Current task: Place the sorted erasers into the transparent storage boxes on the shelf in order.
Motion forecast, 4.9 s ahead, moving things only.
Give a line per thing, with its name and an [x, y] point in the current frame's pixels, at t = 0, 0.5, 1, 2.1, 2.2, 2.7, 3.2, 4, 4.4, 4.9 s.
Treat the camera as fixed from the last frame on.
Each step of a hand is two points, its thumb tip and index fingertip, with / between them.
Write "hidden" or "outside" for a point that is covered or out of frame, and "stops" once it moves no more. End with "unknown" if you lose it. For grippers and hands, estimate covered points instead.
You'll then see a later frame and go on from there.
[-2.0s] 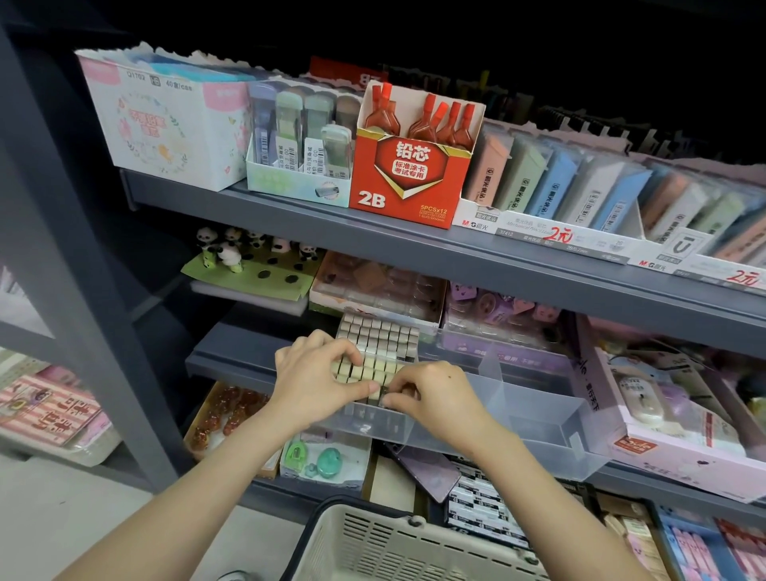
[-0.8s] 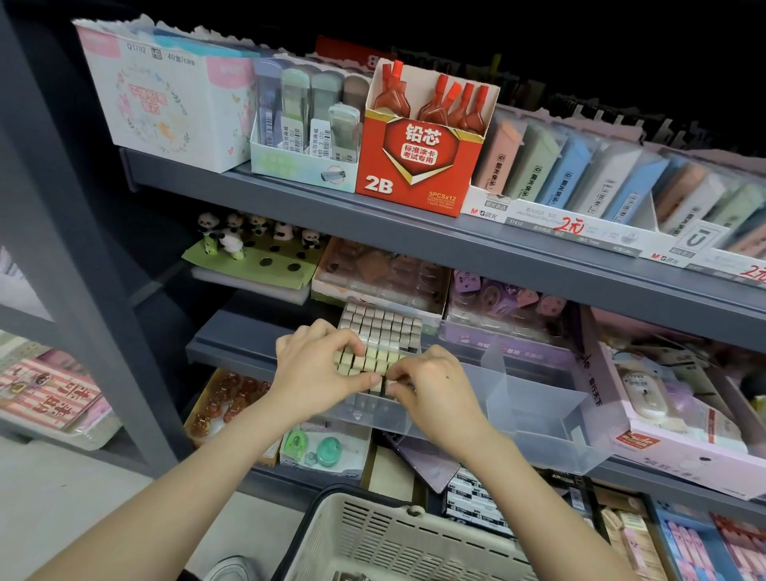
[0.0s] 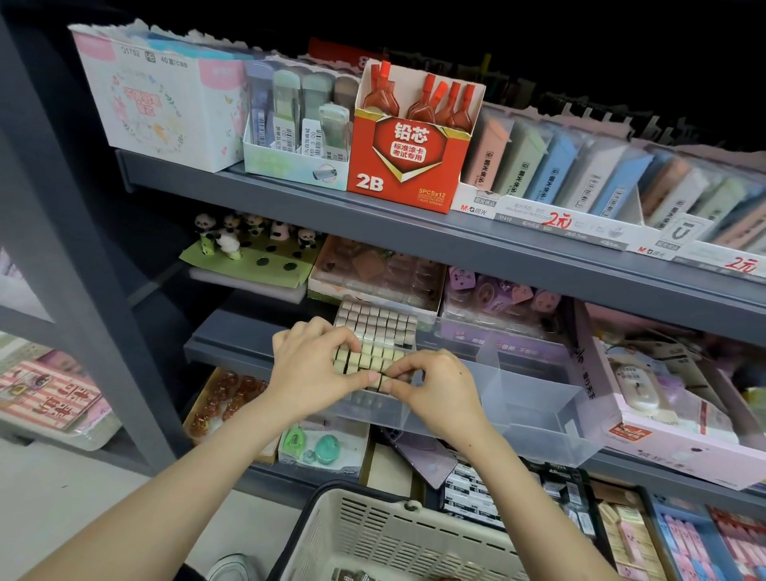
bunch of brown-sleeved cream erasers: hidden outside outside outside [343, 580] outside [382, 542] [359, 341] [375, 349] [374, 346]
brown-sleeved cream eraser: hidden hidden hidden hidden hidden hidden hidden [430, 384] [409, 375] [397, 379]
left hand: [384, 373]/[364, 347] [341, 374]/[326, 355] outside/[282, 536] [300, 576]/[284, 530] [301, 576]/[284, 530] [299, 576]/[289, 535] [381, 500]/[384, 469] [383, 357]/[372, 332] [393, 376]/[384, 334] [391, 369]/[387, 328]
right hand: [377, 374]/[381, 365] [423, 431]/[421, 433] outside outside outside outside [362, 542]/[352, 509] [427, 378]/[425, 373] [404, 367]/[400, 347] [385, 381]/[392, 363]

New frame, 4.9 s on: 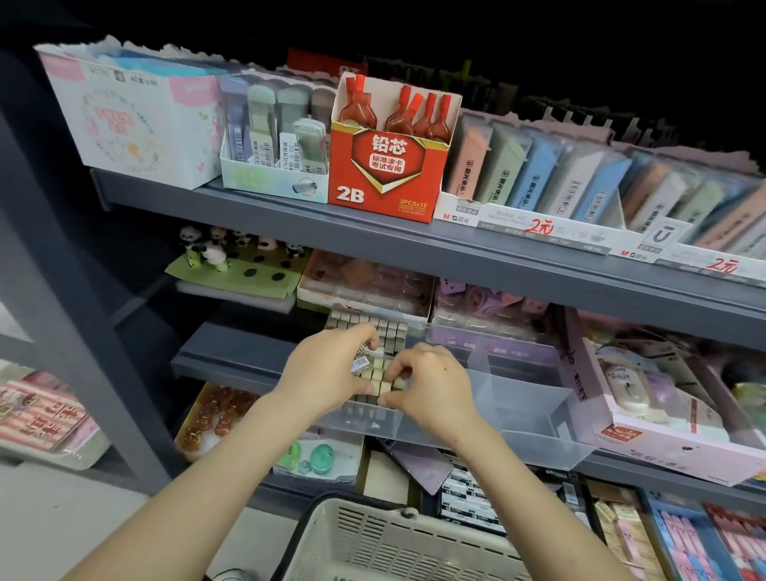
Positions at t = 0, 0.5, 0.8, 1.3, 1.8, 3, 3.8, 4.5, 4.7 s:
bunch of brown-sleeved cream erasers: [361, 358] [357, 350] [367, 346] [369, 342] [378, 348] [373, 342] [367, 343] [307, 341] [295, 342]
brown-sleeved cream eraser: hidden hidden [381, 364] [408, 363] [438, 371] [401, 384] [399, 397] hidden hidden
left hand: [381, 379]/[376, 338] [386, 381]/[378, 332] [406, 390]/[398, 336] [402, 373]/[397, 327] [404, 377]/[391, 339] [393, 377]/[384, 337] [382, 359]/[392, 315] [359, 340]/[359, 342] [349, 346]/[350, 357]
right hand: [376, 391]/[382, 372] [382, 384]/[386, 366] [389, 365]/[379, 346] [402, 386]/[406, 337] [425, 380]/[436, 344] [396, 374]/[387, 368] [412, 344]/[400, 338] [343, 378]/[352, 338] [345, 350]/[349, 329]

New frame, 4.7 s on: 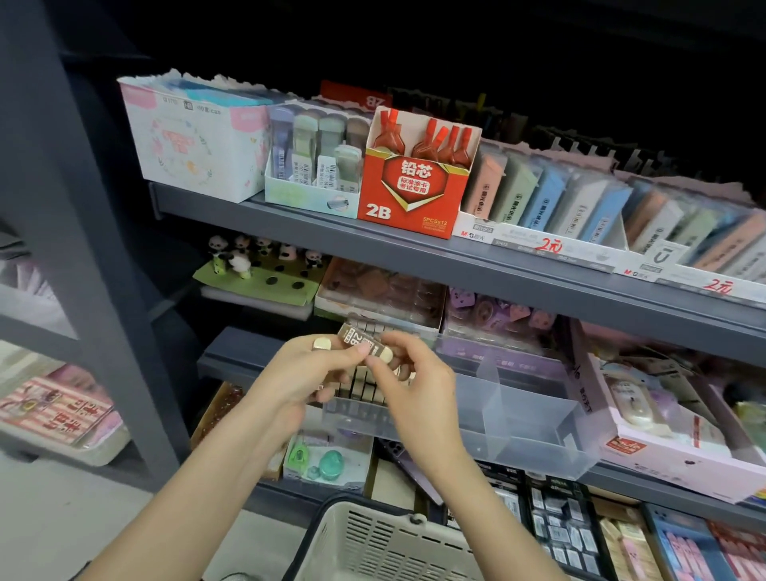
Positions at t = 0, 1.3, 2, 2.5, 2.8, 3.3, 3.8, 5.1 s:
bunch of brown-sleeved cream erasers: [322, 344] [294, 357] [347, 363] [358, 375] [352, 378] [343, 389] hidden hidden
brown-sleeved cream eraser: [365, 343] [336, 388] hidden hidden hidden hidden hidden hidden
left hand: [370, 350]/[371, 360] [296, 392]/[310, 364] [359, 384]/[362, 345] [338, 379]/[337, 364] [338, 380]/[336, 365] [329, 375]/[324, 361] outside/[295, 564] outside/[292, 556]
right hand: [367, 353]/[371, 333] [339, 386]/[324, 367] [350, 358]/[346, 339] [356, 354]/[359, 339] [341, 374]/[346, 366] [365, 402]/[359, 384] outside outside

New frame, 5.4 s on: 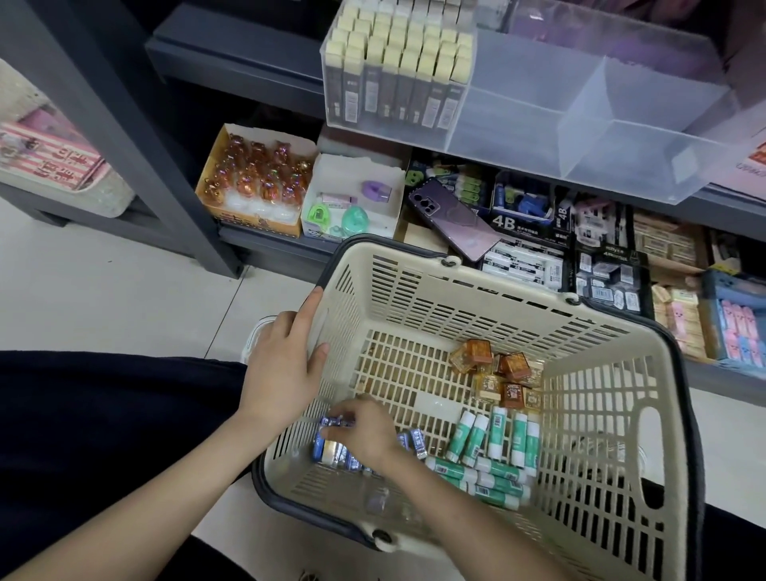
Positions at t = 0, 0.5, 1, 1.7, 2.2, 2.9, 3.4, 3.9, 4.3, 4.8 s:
white eraser with yellow and blue sleeve: [330, 448] [405, 246] [549, 48] outside hidden hidden hidden hidden hidden hidden
bunch of blue-sleeved white erasers: [410, 442] [410, 442] [410, 442] [410, 442] [410, 442] [410, 442] [410, 442] [397, 463] stops
left hand: [326, 344]/[314, 286] [406, 248]/[397, 231] [369, 34]/[379, 33] outside/[420, 16] [422, 0]/outside [335, 342]/[329, 320] [332, 351]/[328, 325] stops
right hand: [318, 427]/[326, 411] [417, 259]/[413, 239] [497, 86]/[540, 38] outside [448, 12]/[449, 40] [417, 419]/[421, 406] [374, 454]/[414, 420] [369, 467]/[396, 419] [380, 468]/[384, 431] [378, 463]/[386, 446]

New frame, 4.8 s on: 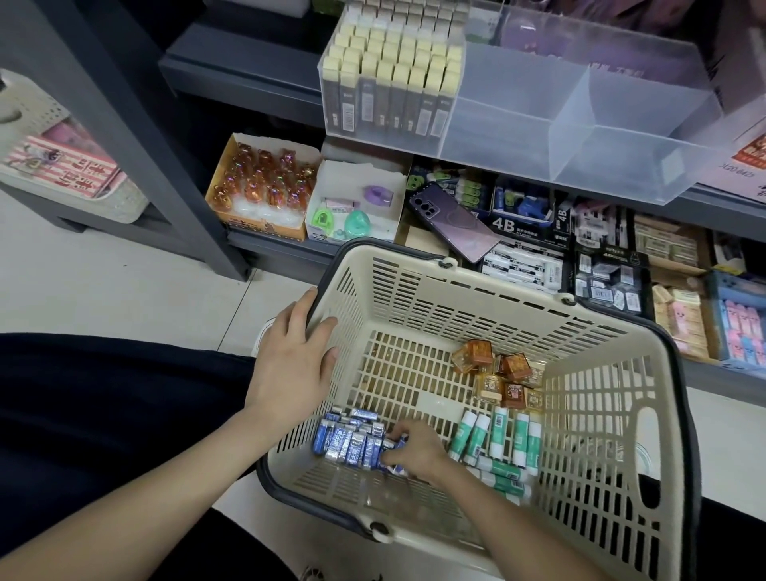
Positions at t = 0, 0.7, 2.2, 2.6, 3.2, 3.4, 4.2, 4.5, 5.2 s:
bunch of blue-sleeved white erasers: [394, 450] [433, 381] outside outside outside outside outside outside outside
blue-sleeved white eraser: hidden hidden outside [489, 66] [472, 76] [467, 71] outside outside outside
blue-sleeved white eraser: hidden hidden hidden hidden hidden hidden hidden [513, 21] [524, 59]
left hand: [332, 346]/[326, 322] [393, 305]/[389, 294] outside outside outside outside outside outside/[487, 20] outside
right hand: [380, 460]/[388, 444] [410, 378]/[420, 361] [540, 50]/[558, 17] [481, 72]/[483, 75] [469, 84]/[464, 65] [478, 91]/[467, 68] outside [510, 51]/[528, 50] [496, 87]/[523, 65]

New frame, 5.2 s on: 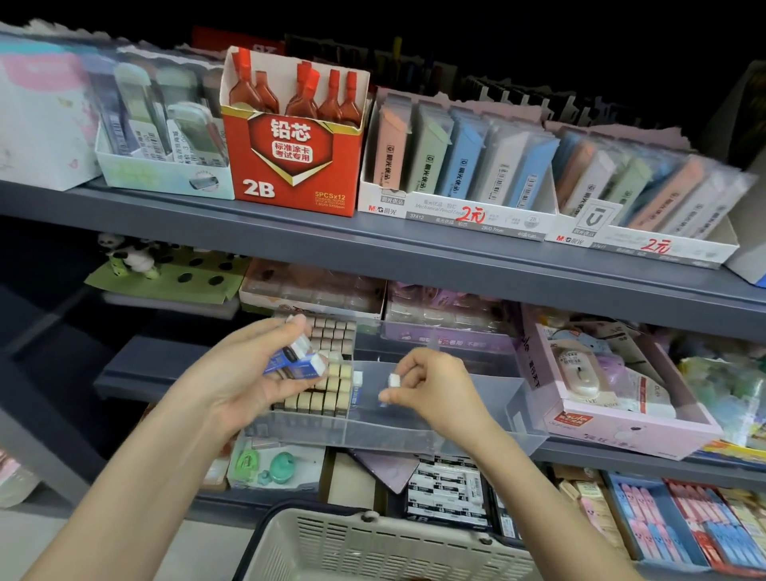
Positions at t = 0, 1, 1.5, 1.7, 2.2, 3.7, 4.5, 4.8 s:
bunch of blue-sleeved white erasers: [296, 359] [324, 374] [304, 373] [338, 380] [321, 361] [351, 387] [315, 361] [327, 352]
blue-sleeved white eraser: [391, 386] [369, 381] [357, 378] stops
blue-sleeved white eraser: hidden [337, 383] [397, 371] [387, 361] [398, 374] hidden [366, 387] [366, 387]
blue-sleeved white eraser: hidden hidden hidden hidden hidden [344, 364] [392, 387] [377, 386]
left hand: [312, 321]/[319, 332] [340, 334]/[348, 346] [326, 338]/[330, 343] [362, 360]/[365, 363] [349, 345]/[350, 349] [367, 373]/[366, 348] [326, 349]/[334, 341] [339, 363]/[343, 346]
right hand: [377, 395]/[393, 381] [340, 398]/[348, 369] [404, 369]/[396, 348] [395, 370]/[396, 360] [402, 376]/[392, 350] [355, 359]/[356, 360] [385, 392]/[392, 382] [367, 393]/[377, 378]

